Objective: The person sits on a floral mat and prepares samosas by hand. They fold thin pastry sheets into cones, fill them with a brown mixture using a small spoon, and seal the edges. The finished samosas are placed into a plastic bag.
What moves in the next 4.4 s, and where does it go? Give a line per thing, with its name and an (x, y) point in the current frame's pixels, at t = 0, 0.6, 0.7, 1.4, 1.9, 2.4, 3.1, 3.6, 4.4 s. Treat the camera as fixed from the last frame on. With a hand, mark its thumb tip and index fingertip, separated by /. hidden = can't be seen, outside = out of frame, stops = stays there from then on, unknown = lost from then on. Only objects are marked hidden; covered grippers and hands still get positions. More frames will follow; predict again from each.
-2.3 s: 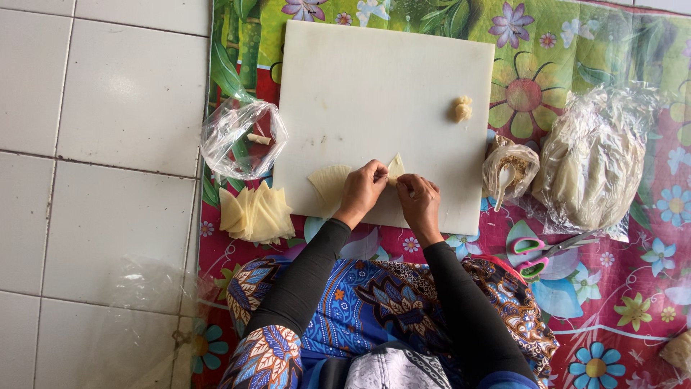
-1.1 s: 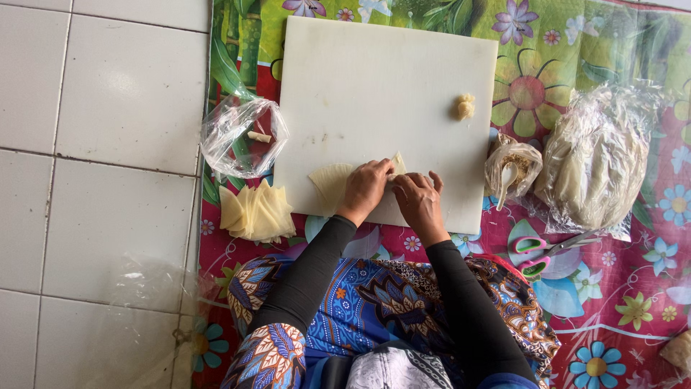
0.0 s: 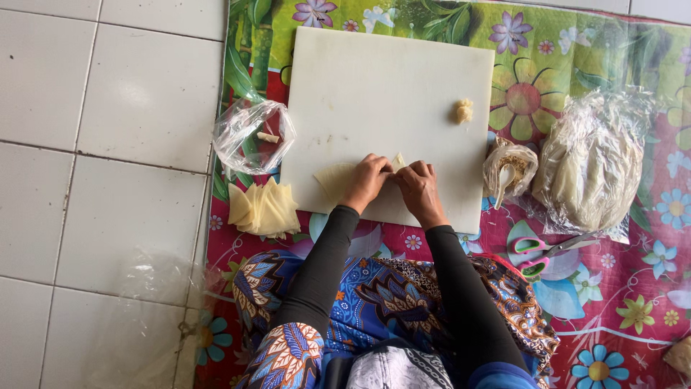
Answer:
triangular pastry sheet: (396, 165) (396, 167) (396, 166) (395, 163) (394, 160) (395, 156) (401, 154) (404, 154) (290, 143)
left hand: (388, 173)/(388, 169) (387, 172)/(387, 168) (388, 172)/(388, 166) (389, 166)/(389, 163) (387, 161)/(387, 159) (366, 155)/(367, 152) (354, 173)/(352, 168) (359, 173)/(356, 168) (302, 152)/(291, 148)
right hand: (396, 178)/(397, 175) (396, 178)/(398, 175) (396, 177)/(398, 174) (400, 175)/(398, 170) (394, 186)/(402, 160) (398, 171)/(405, 145) (404, 170)/(415, 134) (400, 160)/(403, 151) (434, 194)/(427, 186)

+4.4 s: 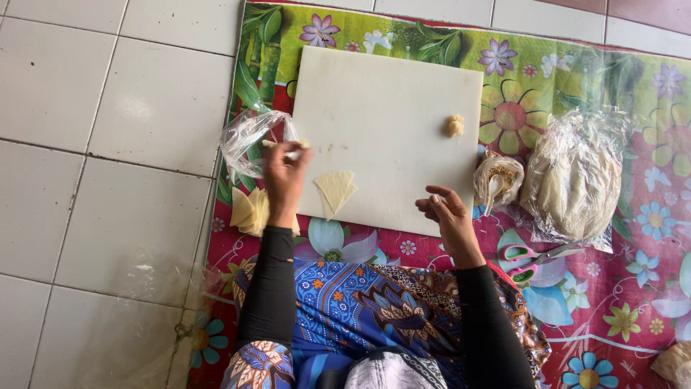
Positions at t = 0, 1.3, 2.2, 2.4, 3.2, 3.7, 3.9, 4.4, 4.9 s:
triangular pastry sheet: (298, 145) (251, 155) stops
triangular pastry sheet: (338, 189) (383, 175) (407, 179) (403, 175) (398, 179) stops
left hand: (309, 153)/(298, 148) (379, 167)/(382, 171) (405, 197)/(408, 191) (402, 194)/(403, 189) (385, 184)/(378, 180) (387, 183)/(384, 173) stops
right hand: (434, 195)/(428, 187) (418, 195)/(422, 187) (408, 178)/(408, 176) (408, 169)/(412, 161) (462, 162)/(461, 133) (465, 160)/(470, 127) (466, 159)/(465, 134) (418, 174)/(406, 161) (425, 175)/(420, 152)

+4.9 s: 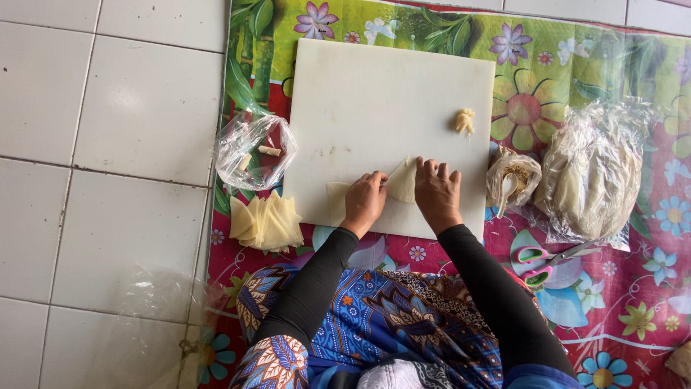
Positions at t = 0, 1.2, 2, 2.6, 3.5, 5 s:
small spoon: (504, 198) (510, 195) (519, 203) (500, 199) (413, 194) (503, 196)
right hand: (426, 177)/(420, 154) (514, 202)/(516, 205) (524, 209)/(525, 211) (510, 210)/(508, 208) (430, 213)/(424, 203) (409, 202)/(416, 195)

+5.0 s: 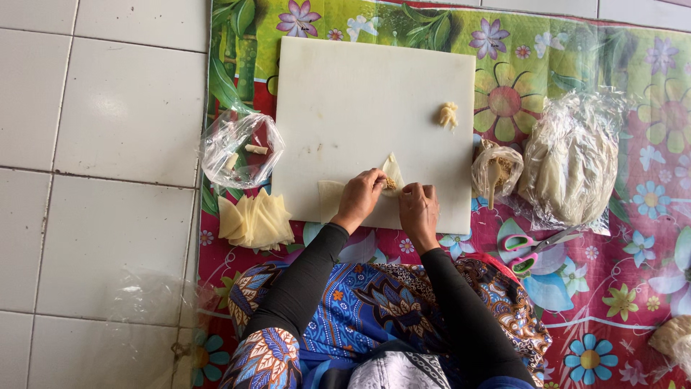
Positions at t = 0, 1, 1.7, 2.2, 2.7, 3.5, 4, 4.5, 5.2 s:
right hand: (401, 196)/(408, 188) (407, 190)/(410, 181) (390, 190)/(392, 186) (388, 192)/(389, 184) (394, 194)/(387, 185) (390, 193)/(391, 183) (396, 182)/(396, 179) (396, 179)/(402, 173) (391, 184)/(392, 176)

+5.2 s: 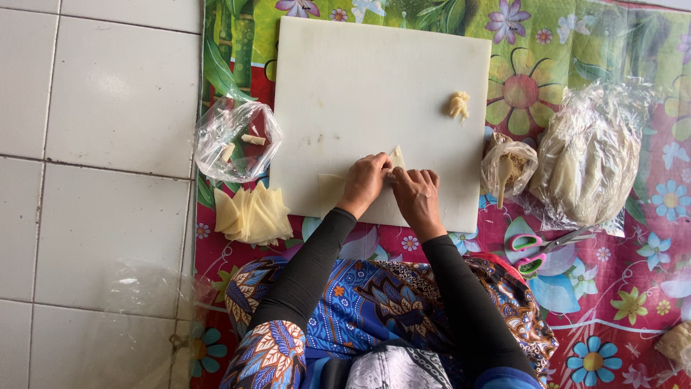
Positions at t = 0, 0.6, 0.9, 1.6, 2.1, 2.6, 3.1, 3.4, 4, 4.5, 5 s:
left hand: (389, 169)/(387, 166) (385, 173)/(390, 169) (388, 170)/(387, 168) (382, 170)/(386, 167) (386, 166)/(385, 164) (383, 165)/(386, 163) (382, 164)/(387, 161) (387, 160)/(385, 159) (386, 154)/(387, 153) (378, 145)/(376, 144) (308, 199)/(306, 193)
right hand: (395, 181)/(396, 174) (397, 177)/(398, 172) (397, 174)/(398, 173) (393, 176)/(396, 173) (393, 174)/(393, 170) (395, 173)/(396, 165) (395, 169)/(394, 164) (396, 167)/(397, 164) (395, 169)/(392, 166) (400, 169)/(398, 151) (397, 181)/(398, 153)

